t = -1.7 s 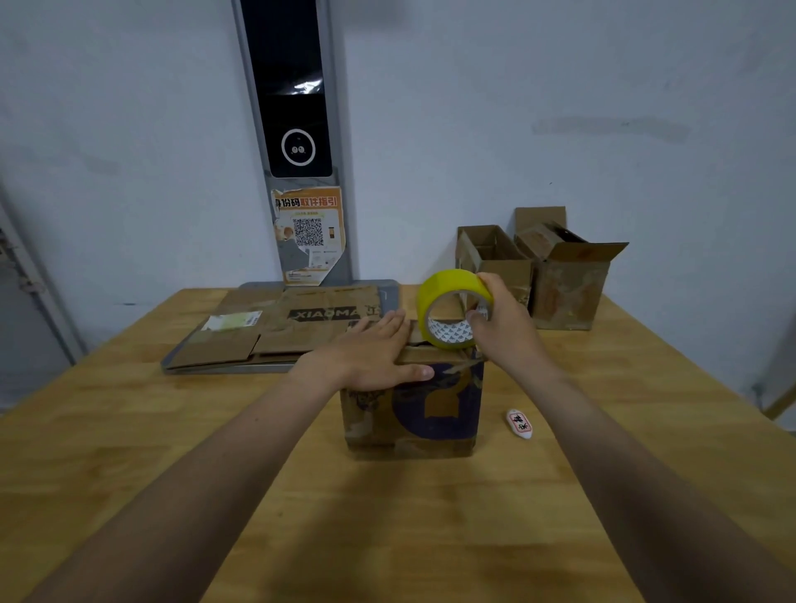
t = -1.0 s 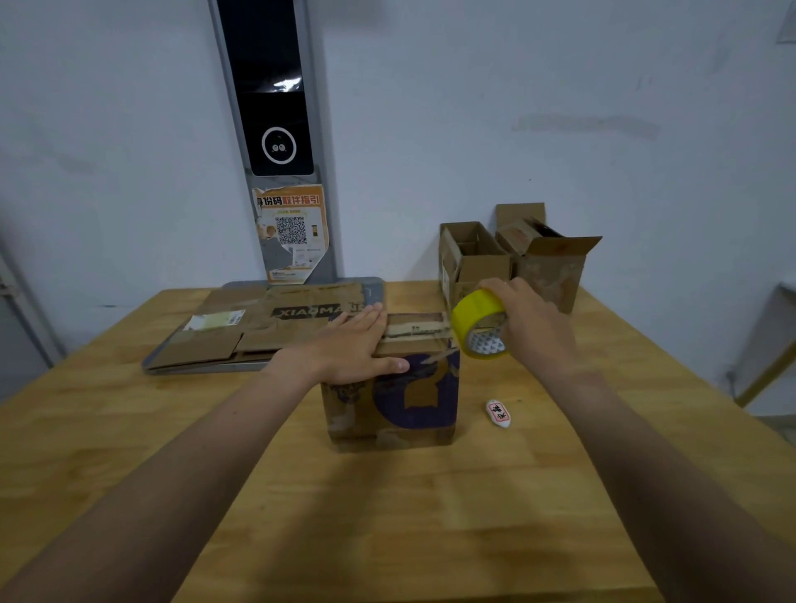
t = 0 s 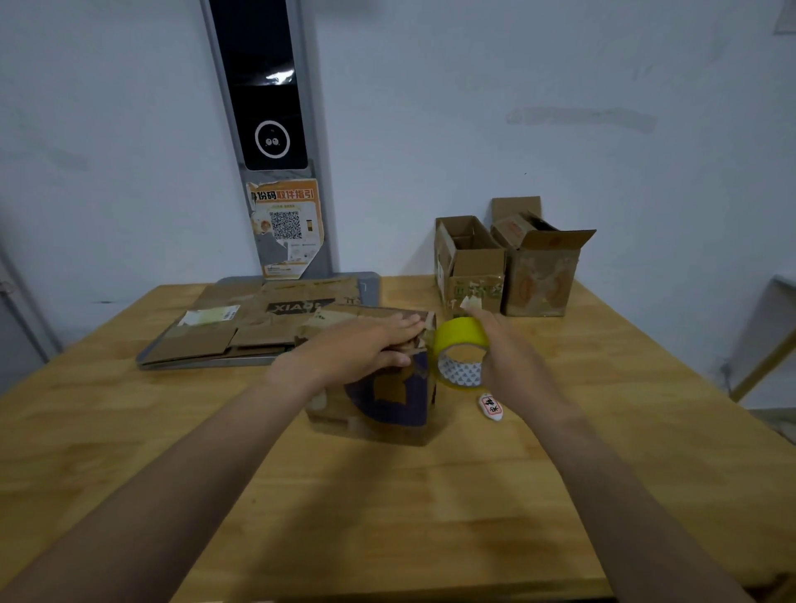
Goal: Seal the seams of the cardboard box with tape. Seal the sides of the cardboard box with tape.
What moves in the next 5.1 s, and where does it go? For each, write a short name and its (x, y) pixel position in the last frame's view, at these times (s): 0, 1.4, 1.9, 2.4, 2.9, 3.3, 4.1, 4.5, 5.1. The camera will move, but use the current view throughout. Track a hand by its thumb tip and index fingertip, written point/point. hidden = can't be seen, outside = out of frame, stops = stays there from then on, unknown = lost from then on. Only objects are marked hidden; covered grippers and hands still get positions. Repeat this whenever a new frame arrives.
cardboard box with purple logo: (371, 383) (419, 348) (415, 351) (415, 349) (411, 336) stops
yellow tape roll: (461, 352) (386, 370) (387, 415) (391, 407) stops
small white box cutter: (490, 405) (490, 405) (490, 405) (490, 405) (490, 405) (485, 401) (455, 316) (404, 344) (463, 366)
left hand: (407, 358)/(425, 317) (385, 311)/(377, 324) (417, 367)/(410, 382) (408, 363)/(414, 372) stops
right hand: (493, 362)/(464, 306) (398, 323)/(395, 304) (402, 328)/(398, 304) (399, 341)/(397, 306) (464, 301)/(458, 298) (486, 405)/(500, 410) (448, 317)/(438, 316) (398, 349)/(420, 356) (456, 377)/(465, 376)

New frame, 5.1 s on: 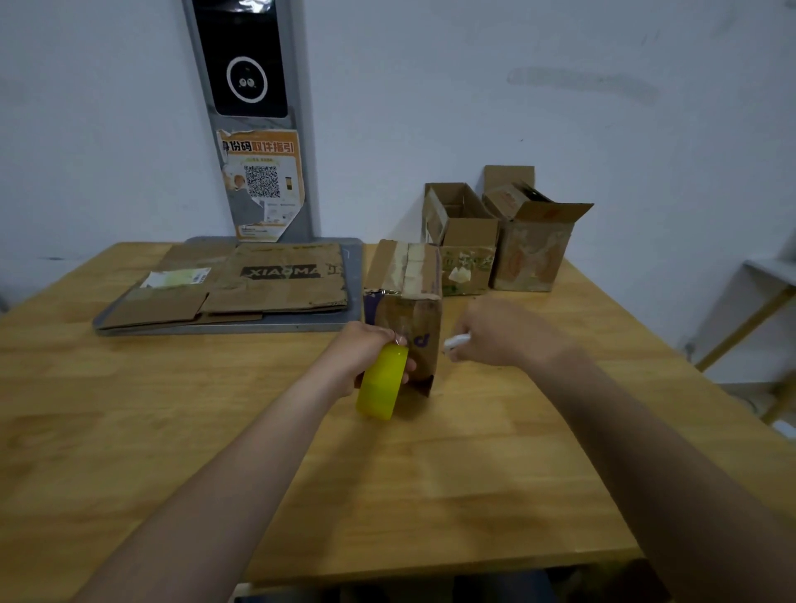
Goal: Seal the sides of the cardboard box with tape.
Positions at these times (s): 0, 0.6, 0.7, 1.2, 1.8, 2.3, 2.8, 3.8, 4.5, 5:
cardboard box with purple logo: (404, 311) (404, 311) (404, 311) (404, 311) (404, 311) (404, 311) (404, 311) (399, 317) (411, 293) (411, 293)
yellow tape roll: (383, 380) (384, 382) (386, 381) (383, 385) (380, 381) (366, 397) (334, 359) (335, 316) (398, 366) (437, 376)
small white box cutter: (456, 341) (481, 307) (463, 287) (398, 319) (429, 330) (438, 352) (447, 409) stops
left hand: (397, 337)/(403, 346) (391, 335)/(404, 348) (392, 334)/(403, 348) (392, 335)/(403, 349) (390, 336)/(400, 349) (381, 353)/(387, 362) (337, 312)/(344, 315) (341, 264)/(344, 271) (393, 297)/(407, 283) (396, 301)/(368, 239)
right hand: (449, 352)/(458, 351) (478, 305)/(467, 297) (456, 287)/(443, 278) (386, 325)/(396, 329) (421, 331)/(441, 338) (432, 358)/(424, 357) (468, 342)/(449, 326) (375, 299)/(393, 255) (387, 337)/(377, 366) (421, 377)/(433, 384)

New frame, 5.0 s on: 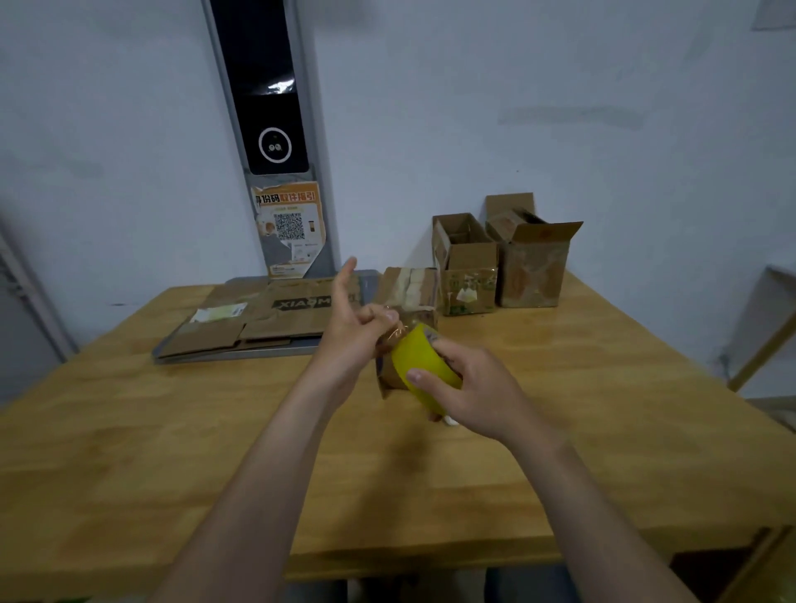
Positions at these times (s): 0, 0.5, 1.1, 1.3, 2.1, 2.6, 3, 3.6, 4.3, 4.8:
yellow tape roll: (424, 367) (439, 329) (469, 304) (465, 308) (444, 309) (443, 308) (444, 310) (440, 312) (439, 317) (440, 320)
left hand: (393, 311)/(368, 263) (376, 279)/(381, 280) (355, 289)/(358, 289) (356, 294)/(358, 295) (363, 301)/(357, 298) (433, 285)/(363, 264) (397, 290)/(373, 285) (365, 281)/(373, 311) (423, 302)/(396, 287) (401, 311)/(373, 283)
right hand: (409, 367)/(424, 376) (422, 321)/(442, 337) (456, 276)/(486, 306) (451, 282)/(479, 310) (436, 282)/(458, 311) (435, 282)/(450, 308) (440, 284)/(457, 312) (434, 285)/(455, 313) (426, 289)/(451, 315) (437, 294)/(461, 318)

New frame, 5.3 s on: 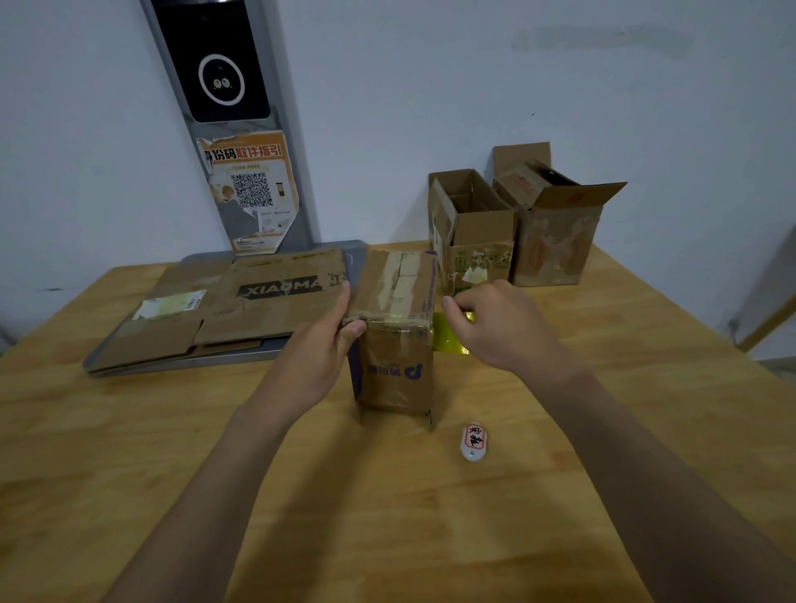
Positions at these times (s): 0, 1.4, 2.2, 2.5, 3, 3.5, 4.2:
cardboard box with purple logo: (393, 332) (400, 332) (417, 339) (394, 340) (364, 332) (363, 369) (330, 350)
yellow tape roll: (451, 333) (458, 350) (455, 354) (452, 374) (428, 376) (442, 449) (379, 412)
left hand: (356, 319)/(347, 280) (427, 342)/(417, 322) (434, 338)/(424, 320) (420, 335)/(392, 277) (397, 293)/(354, 230) (403, 337)/(384, 316) (330, 314)/(335, 288)
right hand: (445, 295)/(477, 331) (438, 339)/(466, 352) (437, 337)/(456, 352) (420, 335)/(433, 293) (401, 305)/(391, 199) (395, 347)/(390, 330) (366, 378)/(323, 281)

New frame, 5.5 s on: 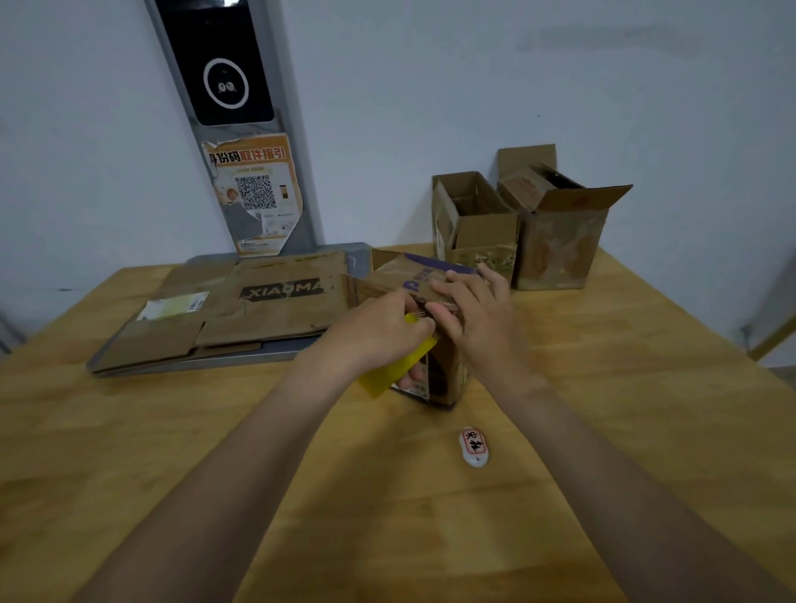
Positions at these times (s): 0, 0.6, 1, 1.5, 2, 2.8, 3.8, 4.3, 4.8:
cardboard box with purple logo: (417, 317) (417, 320) (425, 323) (425, 323) (425, 323) (425, 323) (408, 324) (415, 322) (407, 296)
yellow tape roll: (397, 358) (388, 367) (392, 369) (389, 371) (388, 371) (378, 369) (355, 386) (379, 374) (345, 305)
small white box cutter: (474, 446) (474, 446) (471, 447) (476, 368) (435, 321) (456, 375) (468, 423) stops
left hand: (432, 319)/(424, 322) (413, 312)/(419, 333) (417, 312)/(427, 333) (414, 316)/(424, 332) (404, 319)/(402, 345) (392, 318)/(405, 340) (383, 339)/(389, 351) (400, 341)/(378, 327) (368, 300)/(345, 276)
right hand: (435, 306)/(442, 288) (433, 312)/(458, 280) (462, 455)/(486, 429) (477, 377)/(478, 394) (421, 318)/(439, 336) (451, 371)/(474, 393) (413, 321)/(435, 278) (479, 320)/(477, 292) (439, 287)/(446, 267)

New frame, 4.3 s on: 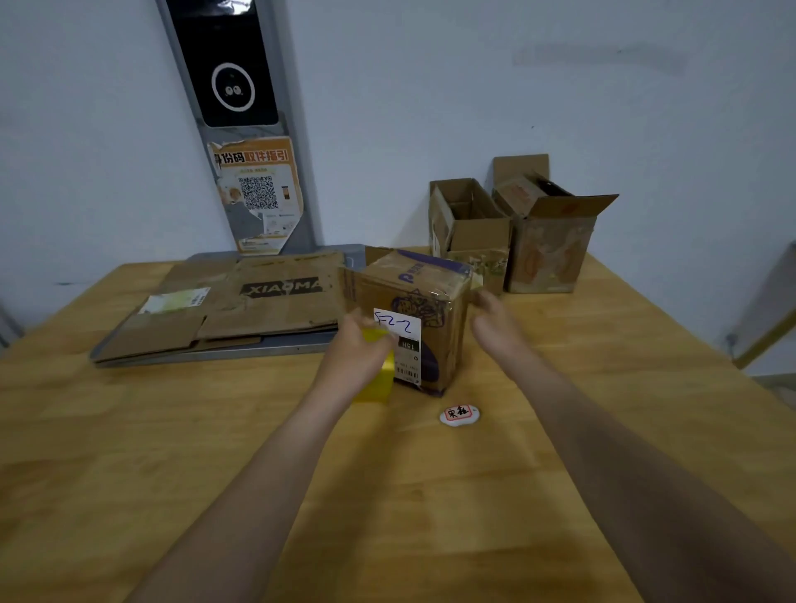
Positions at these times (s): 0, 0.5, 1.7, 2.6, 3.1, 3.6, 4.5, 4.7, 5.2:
cardboard box with purple logo: (410, 317) (403, 289) (377, 345) (390, 560) (390, 560) (390, 560) (390, 560) (366, 318) (322, 302)
yellow tape roll: (374, 367) (344, 299) (319, 340) (394, 373) (437, 403) (458, 374) (463, 327) (447, 323) (442, 323)
left hand: (395, 336)/(374, 322) (366, 294)/(345, 272) (345, 299)/(322, 295) (374, 288)/(386, 274) (376, 315)/(369, 290) (347, 296)/(353, 299) (331, 309)/(337, 308) (333, 308)/(348, 306) (357, 262)/(344, 264)
right hand: (471, 318)/(470, 292) (433, 285)/(441, 266) (391, 307)/(391, 288) (364, 337)/(359, 374) (398, 370)/(420, 403) (440, 372)/(466, 393) (444, 302)/(482, 325) (432, 298)/(468, 324) (428, 292)/(463, 325)

